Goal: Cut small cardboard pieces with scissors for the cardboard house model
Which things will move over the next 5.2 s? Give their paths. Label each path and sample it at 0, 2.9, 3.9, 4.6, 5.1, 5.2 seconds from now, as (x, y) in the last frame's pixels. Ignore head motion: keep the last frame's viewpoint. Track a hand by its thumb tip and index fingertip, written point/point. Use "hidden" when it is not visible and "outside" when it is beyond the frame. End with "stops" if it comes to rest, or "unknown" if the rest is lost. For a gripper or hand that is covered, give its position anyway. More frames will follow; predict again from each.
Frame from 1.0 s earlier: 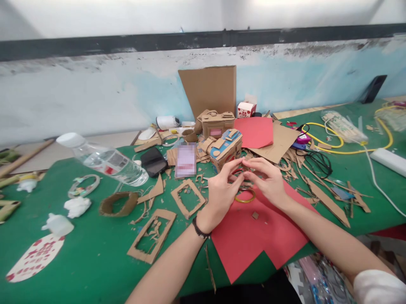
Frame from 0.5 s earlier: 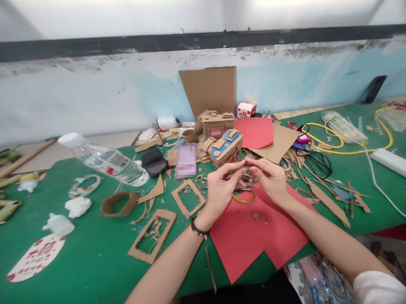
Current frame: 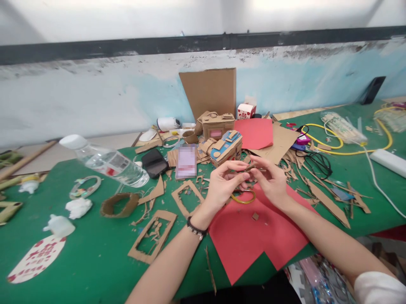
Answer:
small cardboard piece: (250, 167) (261, 189) (249, 168) (243, 169) stops
left hand: (251, 175)/(244, 171) (241, 245)/(244, 242) (246, 171)/(248, 167) (241, 168)/(242, 167) (240, 166)/(241, 162) (240, 166)/(241, 161)
right hand: (252, 170)/(247, 160) (261, 179)/(262, 176) (253, 168)/(251, 165) (246, 170)/(246, 168) (246, 171)/(242, 164) (246, 172)/(242, 165)

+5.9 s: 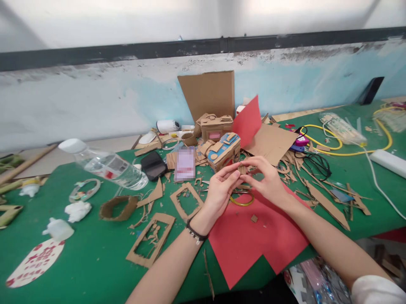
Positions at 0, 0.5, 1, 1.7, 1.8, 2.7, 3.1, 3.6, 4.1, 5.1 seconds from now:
left hand: (242, 172)/(239, 165) (241, 173)/(239, 166) (241, 173)/(239, 167) (243, 176)/(240, 166) (243, 177)/(240, 166) (243, 174)/(240, 169) (244, 173)/(240, 169) (245, 175)/(241, 168) (241, 173)/(239, 169) (241, 173)/(241, 173)
right hand: (242, 175)/(241, 165) (243, 178)/(241, 169) (243, 178)/(241, 169) (243, 179)/(243, 167) (244, 179)/(243, 168) (245, 177)/(247, 175) (245, 176)/(245, 174) (244, 178)/(241, 176) (244, 181)/(240, 174) (242, 182)/(236, 179)

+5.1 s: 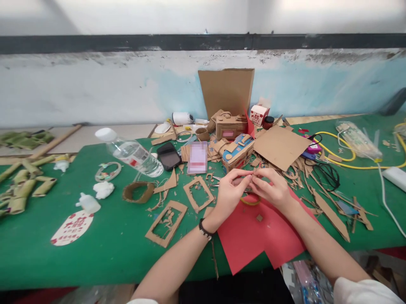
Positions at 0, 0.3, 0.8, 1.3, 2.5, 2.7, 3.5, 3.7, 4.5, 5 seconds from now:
flat brown cardboard sheet: (281, 146) (281, 146) (281, 146) (281, 146) (289, 139) (283, 146) (289, 149) stops
blue hot glue gun: (310, 156) (310, 156) (310, 156) (310, 156) (310, 156) (308, 156) (305, 155) (306, 153) (362, 131) (368, 138)
left hand: (254, 176)/(253, 175) (250, 176)/(255, 172) (252, 178)/(252, 174) (255, 181)/(252, 177) (278, 225)/(280, 227) (277, 223)/(279, 225) (277, 221)/(279, 225) (277, 221)/(279, 225) (276, 207)/(274, 199) (256, 176)/(249, 173)
right hand: (253, 183)/(248, 181) (254, 179)/(252, 177) (255, 176)/(256, 175) (255, 178)/(256, 176) (322, 118)/(323, 116) (314, 142)/(317, 142) (305, 151)/(305, 150) (303, 155)/(305, 150) (355, 143)/(357, 143) (365, 139)/(337, 144)

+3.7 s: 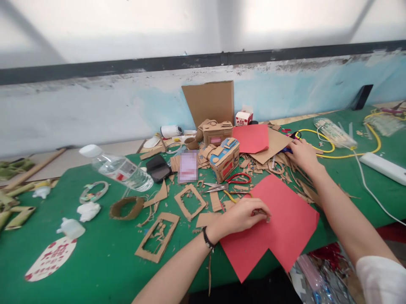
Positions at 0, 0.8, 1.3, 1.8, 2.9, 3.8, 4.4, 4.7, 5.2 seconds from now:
small cardboard piece: hidden hidden (238, 175) (210, 165) (226, 167) (225, 168) (223, 166) (222, 166) (227, 168)
blue hot glue gun: (289, 149) (325, 122) (324, 125) (260, 154) (258, 161) (256, 169) (256, 171) (259, 165) (263, 166)
left hand: (268, 216)/(271, 220) (264, 202)/(264, 195) (241, 173)/(236, 173) (213, 161)/(209, 163) (231, 170)/(227, 162) (228, 170)/(222, 163) (227, 170)/(223, 162) (227, 168)/(223, 161) (232, 171)/(230, 161)
right hand: (288, 152)/(289, 148) (325, 134)/(327, 133) (326, 127)/(308, 136) (261, 159)/(256, 162) (260, 166)/(252, 172) (251, 174)/(249, 178) (250, 177)/(247, 178) (256, 170)/(251, 176) (258, 173)/(256, 180)

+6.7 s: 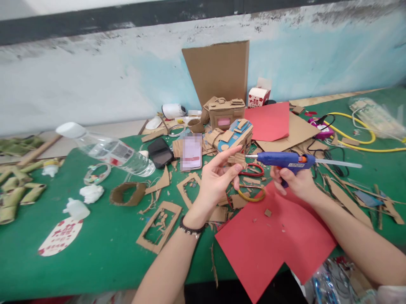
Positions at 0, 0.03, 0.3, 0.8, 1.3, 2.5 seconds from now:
left hand: (243, 165)/(241, 148) (243, 165)/(241, 148) (242, 165)/(240, 147) (241, 164)/(238, 147) (242, 164)/(240, 147) (239, 162)/(231, 149)
right hand: (278, 169)/(278, 180) (278, 169)/(278, 180) (278, 169)/(278, 179) (276, 170)/(278, 179) (277, 169)/(279, 178) (283, 166)/(274, 172)

